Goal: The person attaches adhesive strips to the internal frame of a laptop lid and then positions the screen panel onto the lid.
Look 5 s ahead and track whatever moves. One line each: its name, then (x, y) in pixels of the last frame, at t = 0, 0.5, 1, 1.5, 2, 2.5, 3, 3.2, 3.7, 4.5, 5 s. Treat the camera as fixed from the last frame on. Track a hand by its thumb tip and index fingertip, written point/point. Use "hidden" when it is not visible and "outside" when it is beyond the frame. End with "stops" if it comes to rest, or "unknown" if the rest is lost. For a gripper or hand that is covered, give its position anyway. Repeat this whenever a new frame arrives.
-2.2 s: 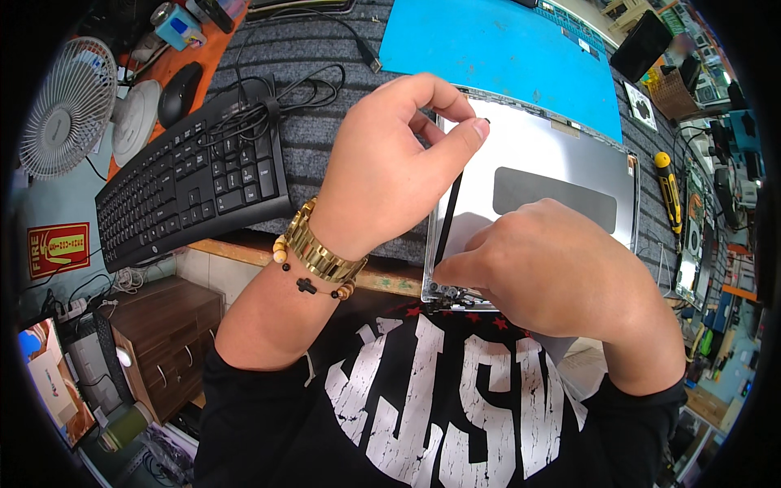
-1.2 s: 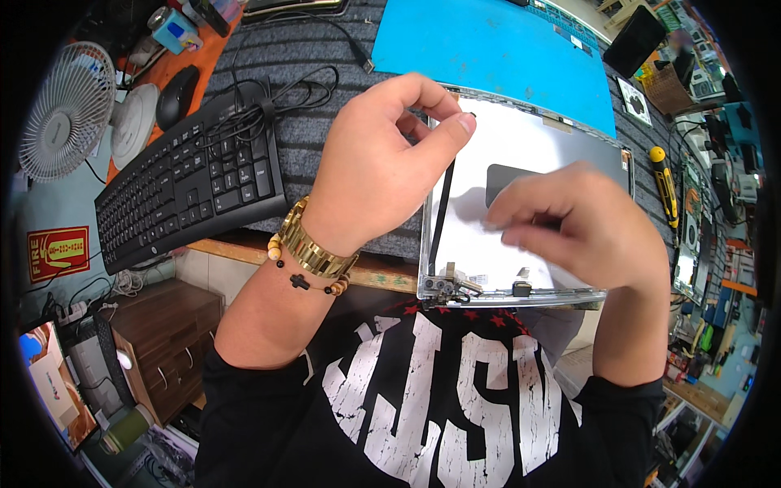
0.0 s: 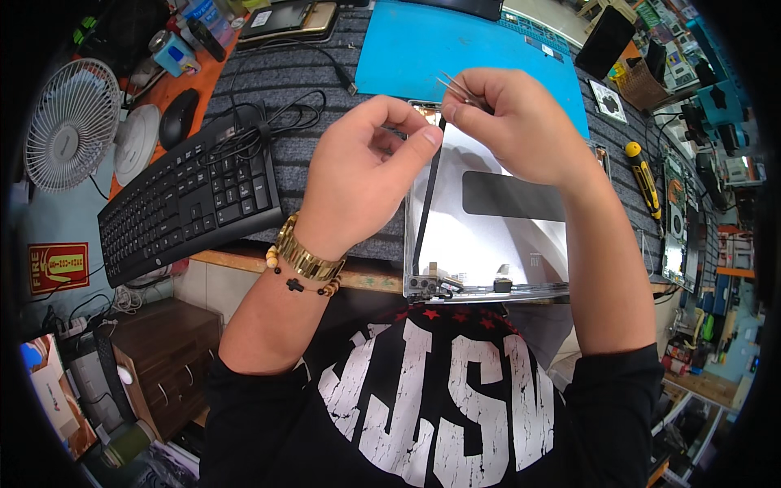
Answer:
metal tweezers: (464, 94) (432, 106) (432, 112) (430, 111) (429, 112) (429, 110) (428, 111) (429, 111) (434, 95) (436, 95) (433, 110)
left hand: (434, 136)/(425, 132) (387, 147)/(382, 141) (386, 208)/(385, 202) (394, 224)/(400, 207) stops
right hand: (449, 113)/(456, 120) (430, 125)/(436, 129) (427, 125)/(431, 120) (427, 127)/(432, 118) (425, 125)/(429, 115) (427, 127)/(428, 118) (424, 127)/(431, 117) (427, 129)/(431, 125) (419, 114)/(442, 100) (425, 136)/(440, 116) (422, 166)/(438, 114)

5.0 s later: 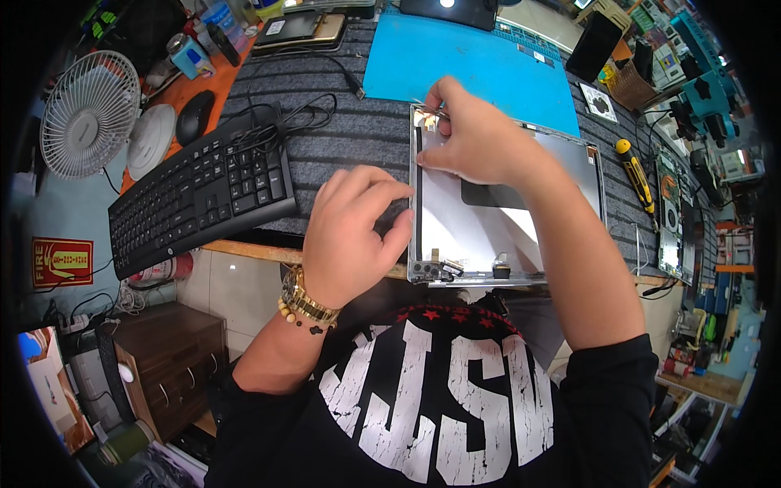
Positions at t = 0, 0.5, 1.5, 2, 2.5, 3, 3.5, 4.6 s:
black adhesive strip: (419, 195) (418, 195) (430, 179) stops
metal tweezers: (434, 112) (442, 122) (437, 158) (431, 165) (433, 169) (435, 168) hidden (638, 251)
laptop screen panel: hidden hidden hidden hidden hidden hidden (728, 239) (702, 265)
right hand: (425, 163)/(439, 116) (427, 175)/(441, 118) (431, 227)/(432, 150) (432, 243)/(425, 157) (435, 244)/(426, 162) (432, 240)/(425, 160) (612, 253)/(606, 221) (684, 308)/(675, 305)

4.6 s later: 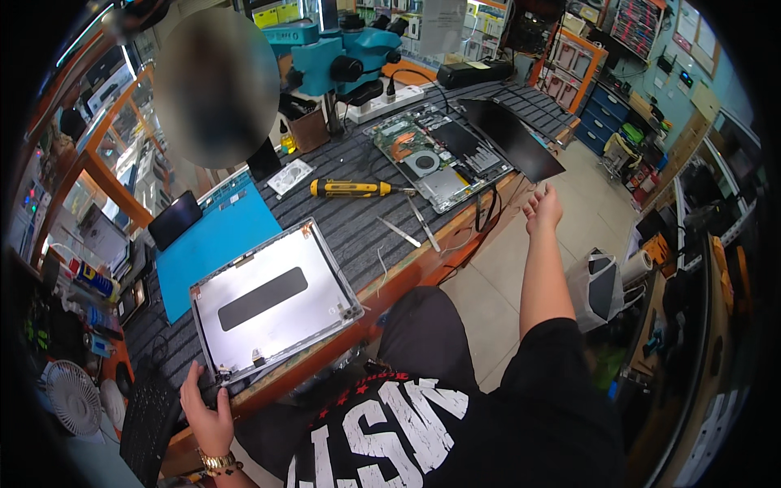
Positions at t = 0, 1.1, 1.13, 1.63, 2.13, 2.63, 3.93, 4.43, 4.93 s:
silver laptop lid: (271, 304) (271, 304) (271, 304) (271, 301) (271, 301) (276, 315) (279, 337) stops
laptop screen panel: (515, 142) (554, 134) (555, 134) (539, 135) (406, 203) (351, 229) (271, 258) (243, 267) (210, 297)
left hand: (221, 398)/(196, 365) (221, 381)/(195, 355) (222, 381)/(196, 356) (297, 377)/(291, 362) (302, 368)/(304, 355) (285, 382)/(293, 373) (263, 350)/(243, 314) (261, 341)/(234, 303) (228, 329)/(221, 299)
right hand: (550, 183)/(543, 190) (579, 186)/(576, 175) (580, 188)/(578, 176) (567, 215)/(558, 196) (460, 279)/(437, 249) (420, 308)/(399, 277) (379, 338)/(364, 310) (354, 343)/(346, 338) (320, 373)/(302, 357)

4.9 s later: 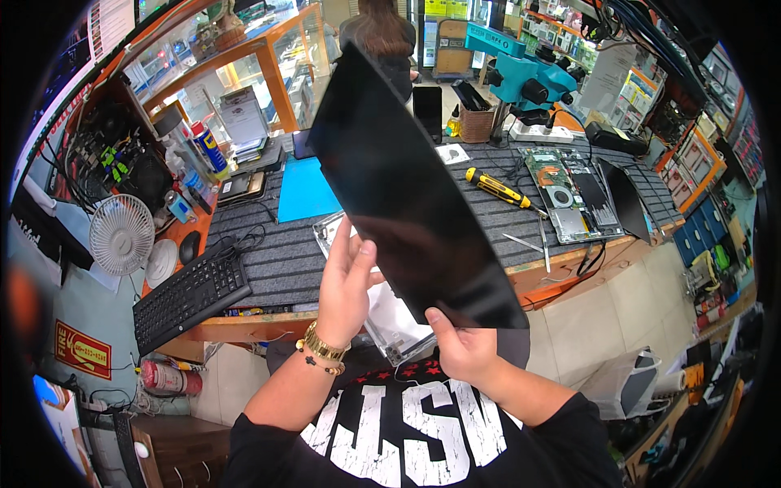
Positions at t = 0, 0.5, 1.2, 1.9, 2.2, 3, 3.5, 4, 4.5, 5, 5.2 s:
silver laptop lid: (386, 301) (386, 301) (386, 301) (386, 301) (386, 301) (373, 281) (368, 281) (368, 280) (370, 281) (374, 280) (376, 278)
laptop screen panel: (409, 201) (248, 306) (249, 317) (259, 316) (263, 320) (277, 336) (267, 337) (254, 335) (259, 302) (266, 290) (271, 289)
left hand: (366, 244)/(362, 219) (255, 279)/(312, 254) (251, 303)/(317, 296) (264, 303)/(329, 297) (272, 306)/(333, 298) (292, 316)/(354, 306) (280, 312)/(350, 305) (248, 314)/(320, 308) (256, 284)/(316, 276) (262, 280)/(312, 273) (262, 281)/(314, 274)
right hand: (432, 317)/(425, 296) (358, 375)/(321, 327) (354, 273)/(350, 255) (354, 267)/(351, 258) (353, 265)/(350, 258) (349, 264)/(357, 268) (340, 258)/(343, 262) (332, 260)/(337, 265) stops

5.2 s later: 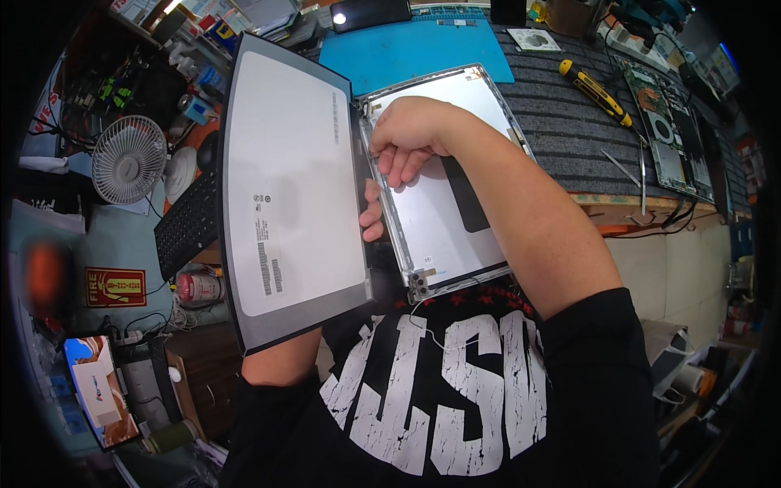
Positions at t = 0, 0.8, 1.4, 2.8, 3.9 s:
laptop screen panel: (295, 193) (292, 185) (269, 183) (291, 173) (295, 184)
left hand: (282, 183)/(355, 169) (285, 179)/(357, 164) (271, 180)/(338, 176) (291, 173)/(359, 162) (288, 183)/(358, 166)
right hand: (379, 152)/(383, 161) (380, 151)/(385, 163) (381, 149)/(374, 134) (382, 150)/(381, 135) (380, 156)/(387, 165)

